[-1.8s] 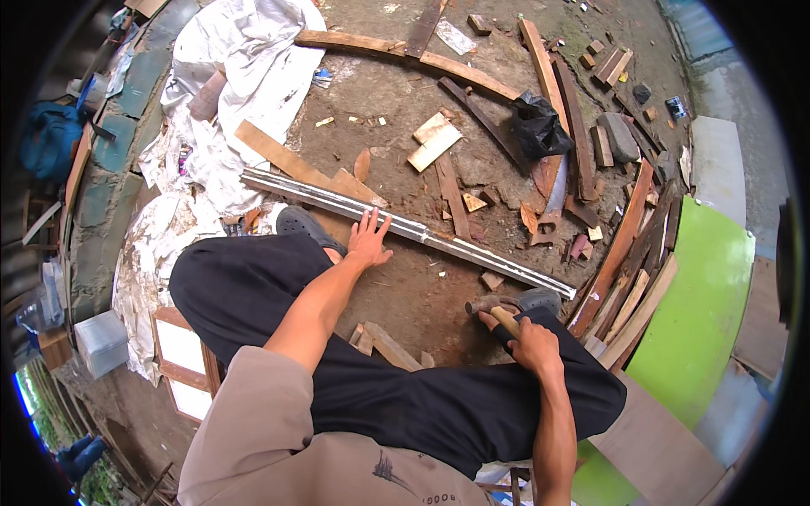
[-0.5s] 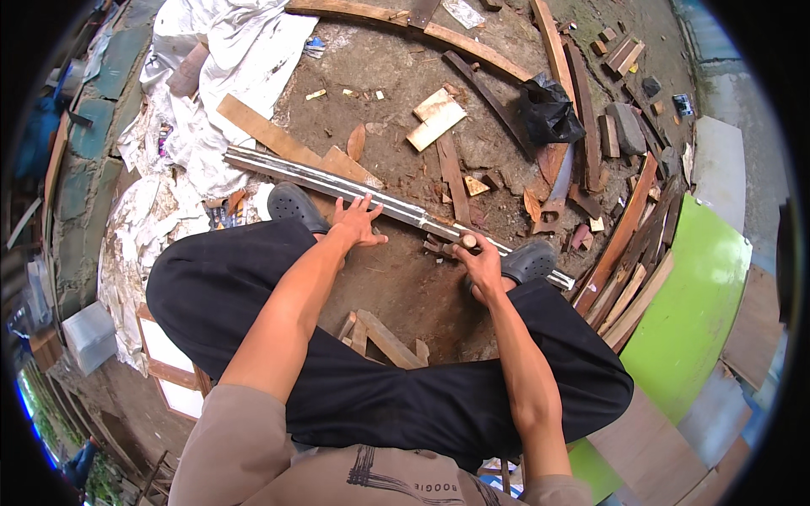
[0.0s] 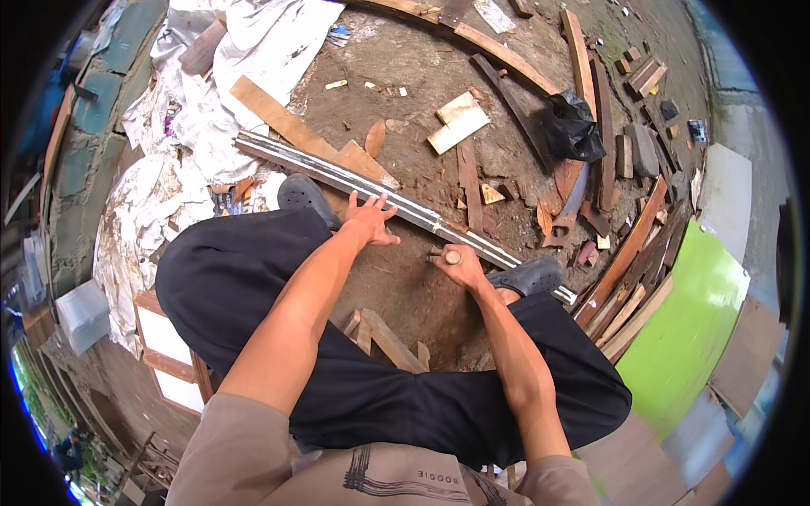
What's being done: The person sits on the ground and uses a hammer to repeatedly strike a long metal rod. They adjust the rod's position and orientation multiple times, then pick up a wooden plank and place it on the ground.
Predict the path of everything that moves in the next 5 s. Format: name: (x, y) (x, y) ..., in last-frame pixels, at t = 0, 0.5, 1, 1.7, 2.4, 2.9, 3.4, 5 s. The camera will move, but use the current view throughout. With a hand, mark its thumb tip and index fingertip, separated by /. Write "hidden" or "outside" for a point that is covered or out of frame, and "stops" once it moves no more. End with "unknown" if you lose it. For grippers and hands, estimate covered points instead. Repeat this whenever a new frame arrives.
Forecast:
claw hammer with wooden handle: (447, 257) (461, 221) (443, 205) (486, 264) (473, 299) (465, 302) (472, 312) (433, 229)
long grey beam with white stripes: (415, 213) (416, 211) (414, 206) (419, 210) (417, 199) (417, 199) (417, 199) (398, 196)
left hand: (398, 242)/(396, 206) (400, 242)/(396, 207) (406, 241)/(399, 206) (402, 241)/(397, 205) (441, 263)/(431, 273) (436, 253)/(425, 268) (580, 284)/(558, 283) (377, 233)/(371, 197)
right hand: (437, 259)/(446, 261) (451, 199)/(456, 215) (427, 185)/(432, 193) (529, 249)/(523, 262) (522, 287)/(512, 300) (505, 286)/(496, 298) (499, 291)/(491, 297) (422, 217)/(428, 229)

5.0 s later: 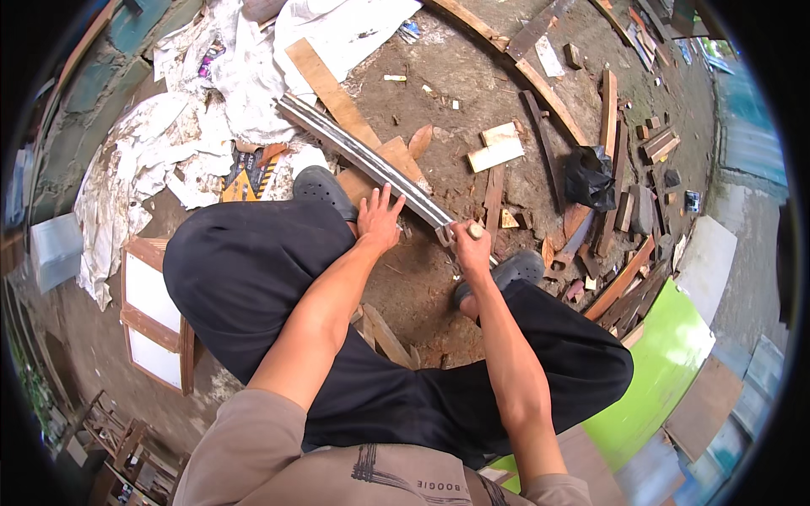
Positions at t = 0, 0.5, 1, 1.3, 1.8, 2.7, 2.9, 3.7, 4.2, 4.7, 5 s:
claw hammer with wooden handle: (461, 235) (458, 220) (459, 219) (448, 212) (377, 140) (377, 138) (369, 135) (442, 171) (392, 165) (374, 152) (378, 154)
long grey beam with white stripes: (413, 196) (403, 185) (401, 185) (396, 181) (388, 167) (384, 165) (382, 164) (395, 173) (394, 170) (392, 162) (394, 163)
left hand: (397, 227)/(399, 191) (382, 200)/(373, 164) (383, 181)/(370, 160) (346, 171)/(353, 139) (333, 174)/(359, 143) (339, 174)/(359, 144) (341, 174)/(360, 144) (341, 172)/(356, 140) (344, 175)/(361, 142) (349, 173)/(361, 144) (350, 170)/(363, 141)
right hand: (454, 222)/(456, 234) (451, 207)/(454, 222) (452, 207)/(454, 220) (437, 200)/(442, 214) (360, 127)/(368, 138) (356, 123)/(363, 135) (347, 118)/(355, 129) (440, 147)/(446, 167) (366, 123)/(381, 153) (343, 109)/(350, 127) (371, 122)/(375, 144)

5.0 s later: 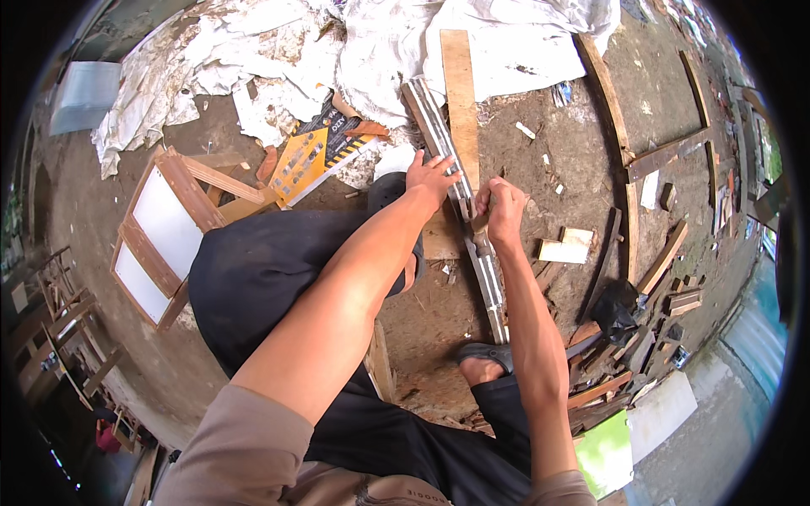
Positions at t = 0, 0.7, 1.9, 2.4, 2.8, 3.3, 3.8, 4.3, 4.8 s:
claw hammer with wooden handle: (482, 218) (498, 270) (488, 242) (495, 276) (480, 182) (492, 231) (471, 209) (499, 245) (495, 330)
long grey beam with white stripes: (463, 197) (463, 207) (461, 201) (462, 209) (460, 204) (465, 205) (459, 198) (463, 207) (469, 224)
left hand: (432, 196)/(459, 174) (425, 191)/(454, 170) (426, 196)/(456, 172) (425, 192)/(453, 170) (422, 194)/(449, 175) (419, 191)/(456, 172) (422, 189)/(449, 173) (425, 189)/(455, 165) (448, 221)/(462, 189)
right hand: (495, 182)/(484, 205) (526, 240)/(511, 262) (529, 251)/(510, 270) (524, 245)/(506, 268) (500, 140)/(485, 170) (514, 179)/(499, 201) (482, 143)/(467, 168) (544, 235)/(527, 253) (536, 327)/(518, 339)

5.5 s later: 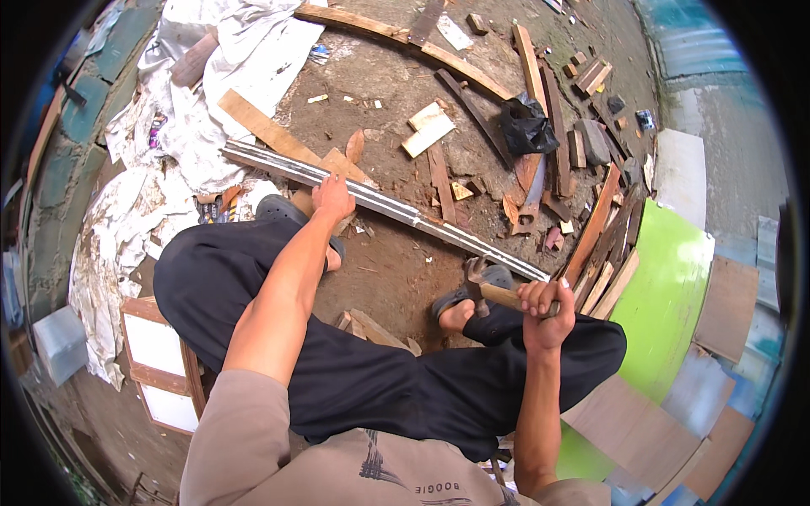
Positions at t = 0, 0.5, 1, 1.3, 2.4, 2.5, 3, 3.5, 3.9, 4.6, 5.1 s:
claw hammer with wooden handle: (499, 295) (498, 293) (474, 298) (464, 307) (459, 305) (457, 305) (456, 305) (460, 304) (458, 305) (442, 287) (410, 211)
long grey beam with white stripes: (394, 209) (393, 213) (393, 213) (394, 213) (395, 213) (394, 213) (395, 213) (394, 212) (395, 214) (385, 204) (370, 202)
left hand: (350, 199)/(341, 179) (362, 204)/(367, 190) (367, 197)/(370, 190) (368, 195)/(368, 189) (366, 197)/(366, 189) (367, 197)/(367, 190) (369, 195)/(367, 188) (373, 201)/(372, 195) (373, 206)/(372, 194) (352, 209)/(344, 178) (344, 220)/(345, 190)
right hand: (562, 279)/(544, 310) (522, 271)/(511, 303) (487, 280)/(480, 312) (479, 288)/(472, 320) (468, 289)/(461, 319) (468, 287)/(461, 319) (467, 287)/(460, 318) (471, 287)/(464, 318) (467, 289)/(459, 319) (469, 248)/(459, 280) (420, 162)/(415, 185)

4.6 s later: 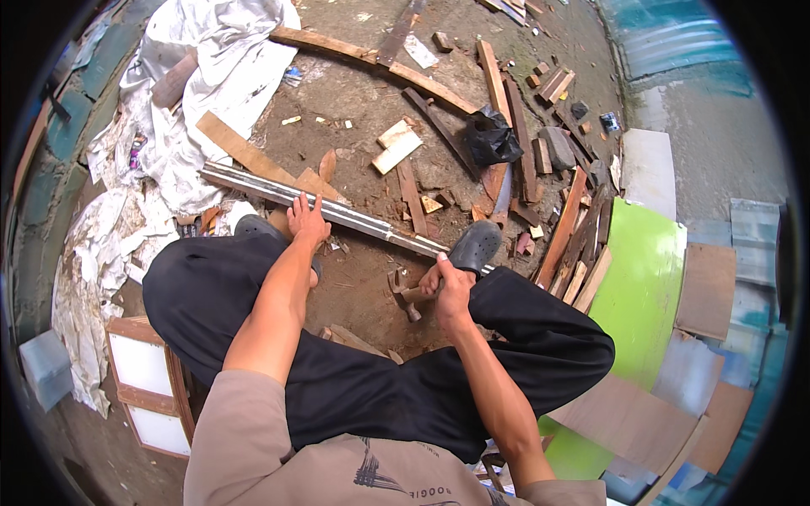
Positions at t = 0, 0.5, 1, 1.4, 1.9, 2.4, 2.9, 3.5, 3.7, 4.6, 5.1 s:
claw hammer with wooden handle: (419, 292) (383, 224) (357, 210) (354, 198) (352, 209) (358, 220) (389, 236) (346, 199) (348, 195) (414, 232) (437, 240)
long grey beam with white stripes: (358, 220) (343, 217) (326, 210) (327, 210) (326, 210) (328, 213) (336, 212) hidden hidden (328, 215) (353, 213)
left hand: (327, 227)/(318, 197) (320, 237)/(320, 208) (326, 238)/(321, 209) (328, 237)/(322, 209) (322, 237)/(321, 209) (314, 241)/(321, 210) (321, 220)/(310, 191) unknown
right hand: (442, 253)/(434, 285) (390, 177)/(387, 199) (344, 145)/(342, 174) (347, 144)/(348, 173) (351, 178)/(351, 209) (356, 205)/(361, 229) (400, 198)/(400, 223) (318, 159)/(329, 187) (334, 164)/(346, 195) (447, 197)/(439, 222) (497, 206)/(481, 237)

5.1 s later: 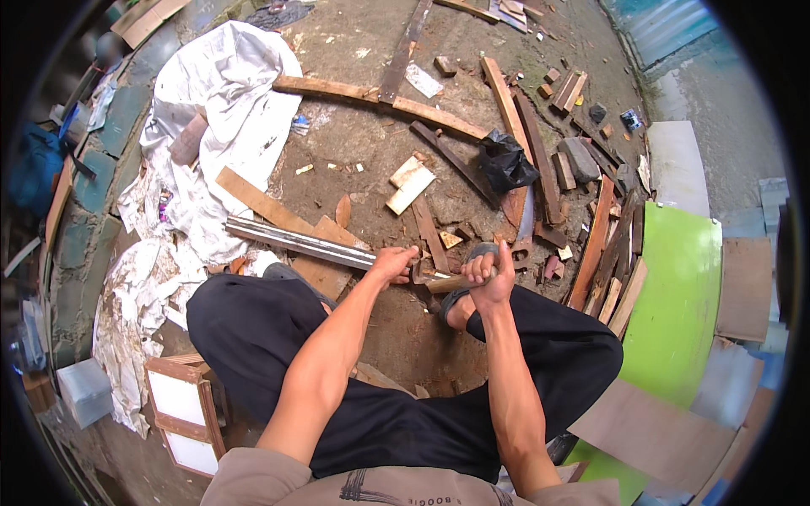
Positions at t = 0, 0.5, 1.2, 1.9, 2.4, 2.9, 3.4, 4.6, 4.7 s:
claw hammer with wooden handle: (447, 283) (478, 333) (454, 346) (425, 335) (447, 335) (462, 336) (475, 336) (553, 317) (553, 315)
long grey beam with white stripes: (367, 259) (395, 281) stops
left hand: (416, 248)/(412, 257) (436, 298)/(441, 302) (404, 315)/(407, 320) (365, 310)/(367, 314) (358, 292)/(361, 306) (416, 292)/(404, 304) (440, 292)/(426, 307) (379, 284)/(374, 291) (379, 281)/(373, 289)
right hand: (507, 242)/(491, 277) (552, 294)/(525, 330) (513, 297)/(491, 335) (456, 270)/(449, 311) (372, 303)/(376, 311) (414, 306)/(416, 304) (512, 294)/(500, 296) (600, 284)/(591, 295) (601, 285)/(592, 296)

